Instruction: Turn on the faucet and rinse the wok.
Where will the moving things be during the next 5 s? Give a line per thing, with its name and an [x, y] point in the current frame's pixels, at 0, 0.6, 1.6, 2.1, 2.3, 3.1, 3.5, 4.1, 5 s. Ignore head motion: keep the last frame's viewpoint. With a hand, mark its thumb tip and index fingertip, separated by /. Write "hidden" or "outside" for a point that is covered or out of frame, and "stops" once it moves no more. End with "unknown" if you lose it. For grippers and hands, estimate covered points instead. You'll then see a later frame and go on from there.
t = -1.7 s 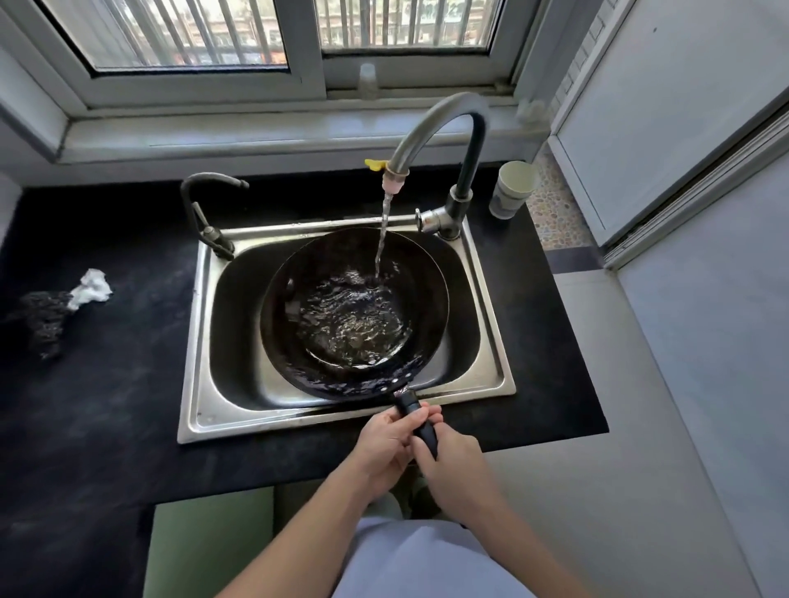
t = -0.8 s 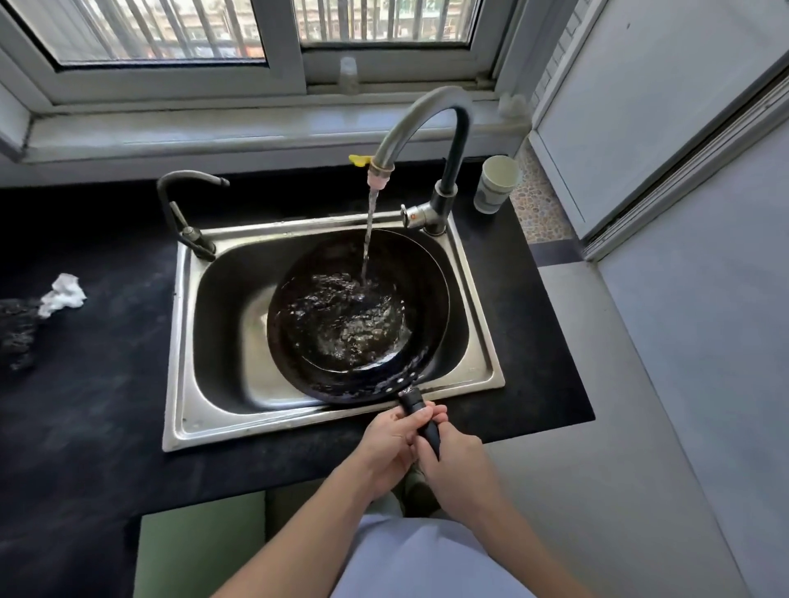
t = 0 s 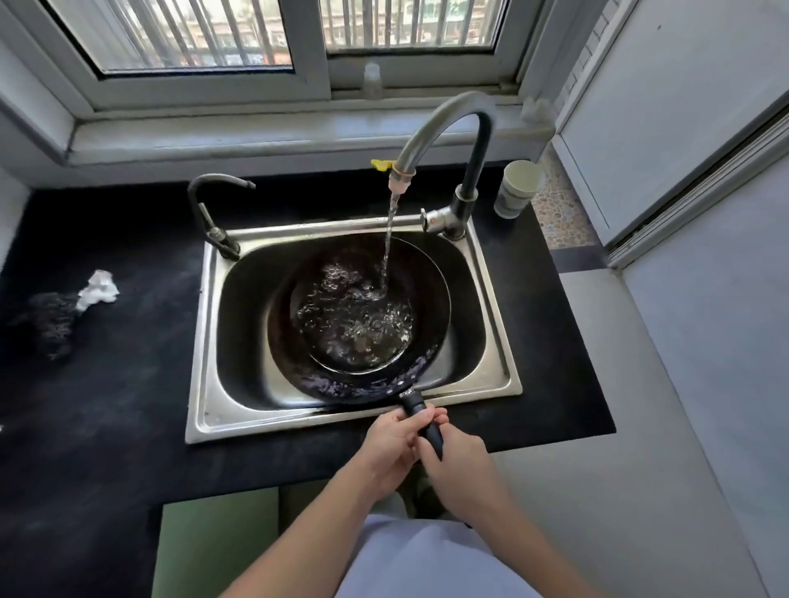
black wok: [360, 318] [334, 321] [333, 320] [336, 333] [355, 325] [335, 327] [322, 328] [301, 327] [298, 321]
left hand: [432, 414]/[443, 413] [414, 409]/[423, 409] [412, 418]/[414, 417] [416, 429]/[418, 428] [434, 428]/[435, 427] [405, 422]/[415, 420] [392, 414]/[402, 413] [384, 421]/[388, 414] [385, 425]/[389, 414]
right hand: [420, 435]/[428, 431] [404, 432]/[408, 435] [399, 442]/[405, 458] [405, 456]/[411, 470] [419, 454]/[424, 464] [392, 451]/[408, 475] [388, 440]/[403, 438] [379, 456]/[386, 451] [385, 462]/[388, 470]

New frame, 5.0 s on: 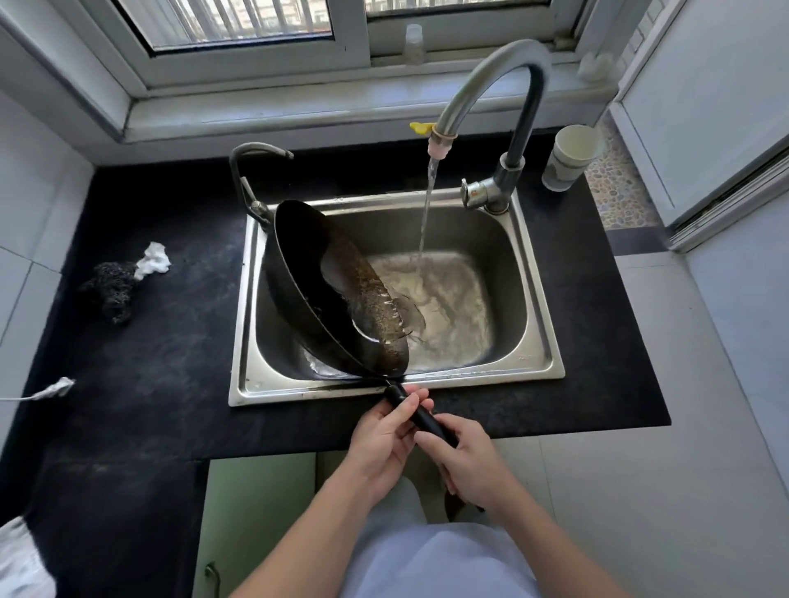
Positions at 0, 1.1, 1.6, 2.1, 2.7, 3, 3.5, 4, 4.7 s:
black wok: [333, 292] [332, 290] [349, 277] [377, 281] [392, 267] [395, 246] [412, 225] [400, 199] [387, 235]
left hand: [418, 400]/[422, 389] [420, 402]/[426, 388] [423, 395]/[426, 386] [437, 383]/[436, 379] [448, 377]/[447, 368] [451, 367]/[453, 357] [472, 328]/[472, 322] [470, 293]/[469, 288] [452, 336]/[453, 330]
right hand: [417, 435]/[419, 444] [420, 430]/[433, 449] [418, 435]/[428, 447] [427, 411]/[426, 411] [443, 403]/[441, 388] [449, 390]/[449, 373] [469, 356]/[464, 353] [467, 320]/[462, 320] [447, 361]/[441, 358]

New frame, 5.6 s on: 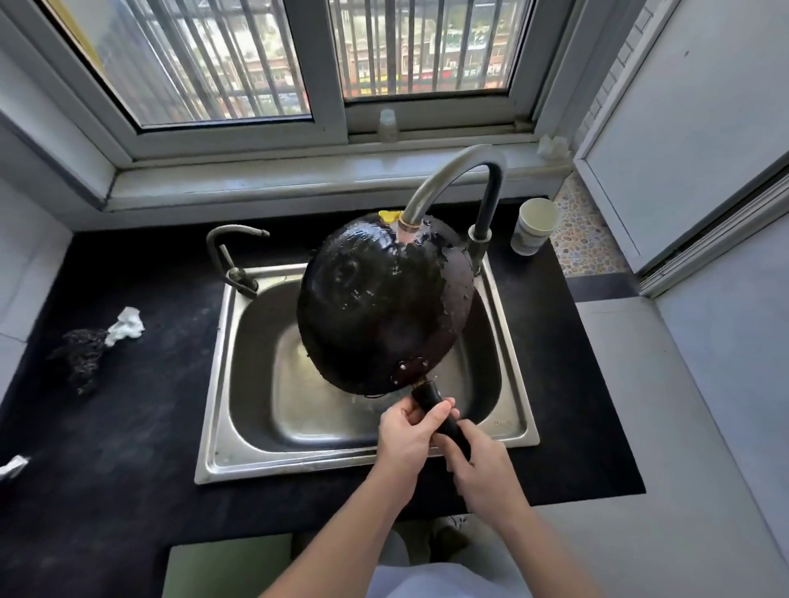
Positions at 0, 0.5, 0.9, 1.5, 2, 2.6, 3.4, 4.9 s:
black wok: [385, 303] [369, 353] [403, 372] [418, 373] [348, 371] [352, 352] [417, 344] [401, 295]
left hand: [445, 408]/[448, 402] [430, 474]/[433, 465] [454, 509]/[455, 503] [478, 500]/[474, 494] [426, 512]/[427, 480] [441, 485]/[439, 465] [507, 449]/[511, 448] [507, 361]/[513, 362]
right hand: [439, 438]/[435, 435] [424, 505]/[424, 505] [444, 541]/[437, 541] [464, 535]/[463, 545] [405, 539]/[401, 536] [421, 503]/[419, 494] [492, 475]/[496, 499] [503, 383]/[514, 407]

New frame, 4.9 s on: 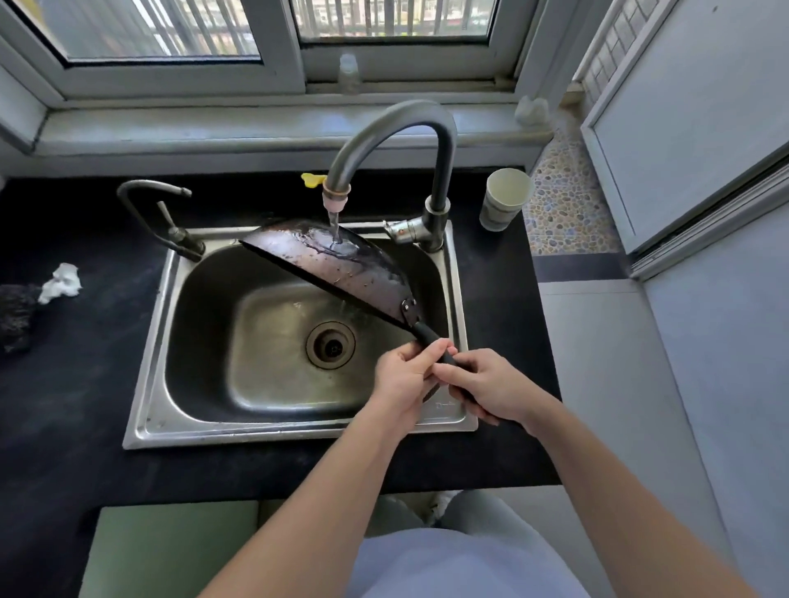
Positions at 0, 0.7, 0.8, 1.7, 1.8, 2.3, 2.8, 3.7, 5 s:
black wok: [335, 269] [336, 256] [333, 253] [358, 268] [356, 268] [323, 293] [340, 310] [256, 331] [254, 330]
left hand: [444, 346]/[451, 347] [453, 305]/[456, 306] [447, 300]/[453, 301] [476, 311]/[477, 315] [472, 318]/[474, 321] [427, 326]/[432, 320] [445, 354]/[447, 341] [375, 417]/[376, 425] [304, 461]/[308, 459]
right hand: [434, 369]/[445, 394] [451, 325]/[476, 349] [446, 318]/[472, 341] [475, 333]/[496, 348] [473, 341]/[492, 357] [428, 348]/[444, 358] [446, 377]/[448, 376] [357, 449]/[383, 436] [281, 485]/[273, 515]

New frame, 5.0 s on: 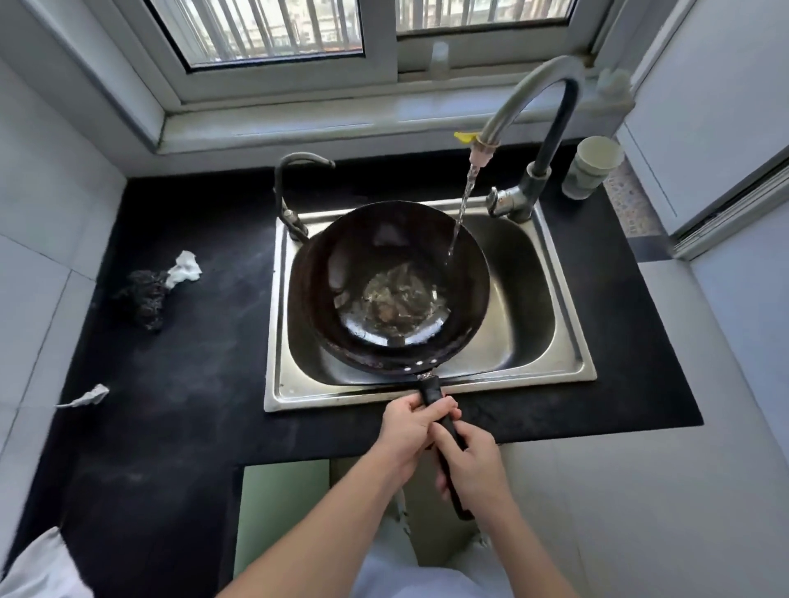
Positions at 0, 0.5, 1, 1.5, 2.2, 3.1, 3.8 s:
black wok: [393, 289] [411, 285] [406, 285] [413, 282] [415, 281] [406, 285] [407, 291]
right hand: [435, 428]/[435, 453] [436, 415]/[428, 442] [462, 395]/[457, 434] [497, 223]/[505, 243] [494, 176]/[512, 194] [453, 432]/[468, 432] [434, 417]/[430, 443]

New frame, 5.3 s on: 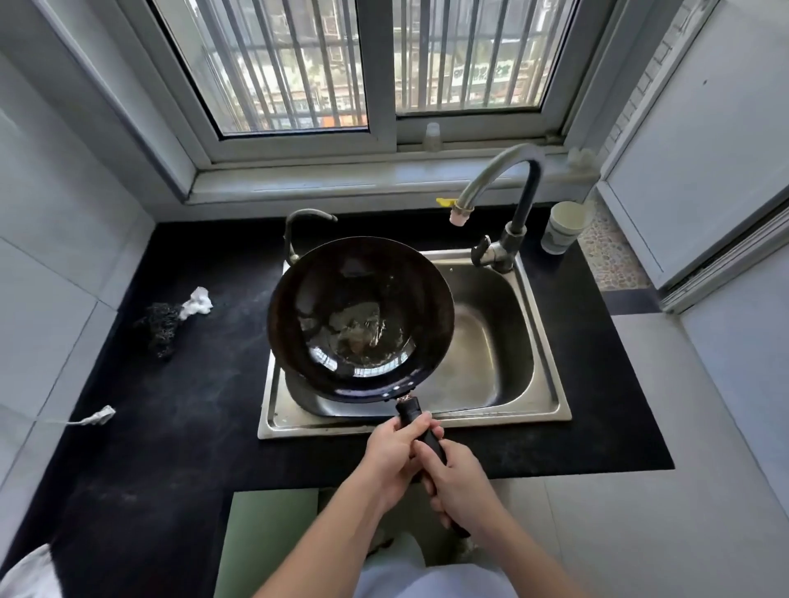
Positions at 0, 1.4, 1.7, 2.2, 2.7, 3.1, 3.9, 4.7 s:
black wok: [361, 319] [401, 343] [387, 336] [389, 345] [370, 325] [359, 326] [348, 318] [370, 322]
left hand: [429, 418]/[436, 422] [465, 448]/[466, 453] [451, 438]/[454, 441] [458, 445]/[458, 449] [446, 428]/[450, 418] [445, 430]/[442, 423] [431, 425]/[428, 419] [436, 433]/[433, 432]
right hand: [415, 446]/[418, 471] [447, 474]/[446, 501] [435, 465]/[436, 492] [442, 472]/[445, 500] [431, 463]/[438, 475] [430, 467]/[436, 460] [418, 459]/[424, 461] [425, 458]/[426, 474]

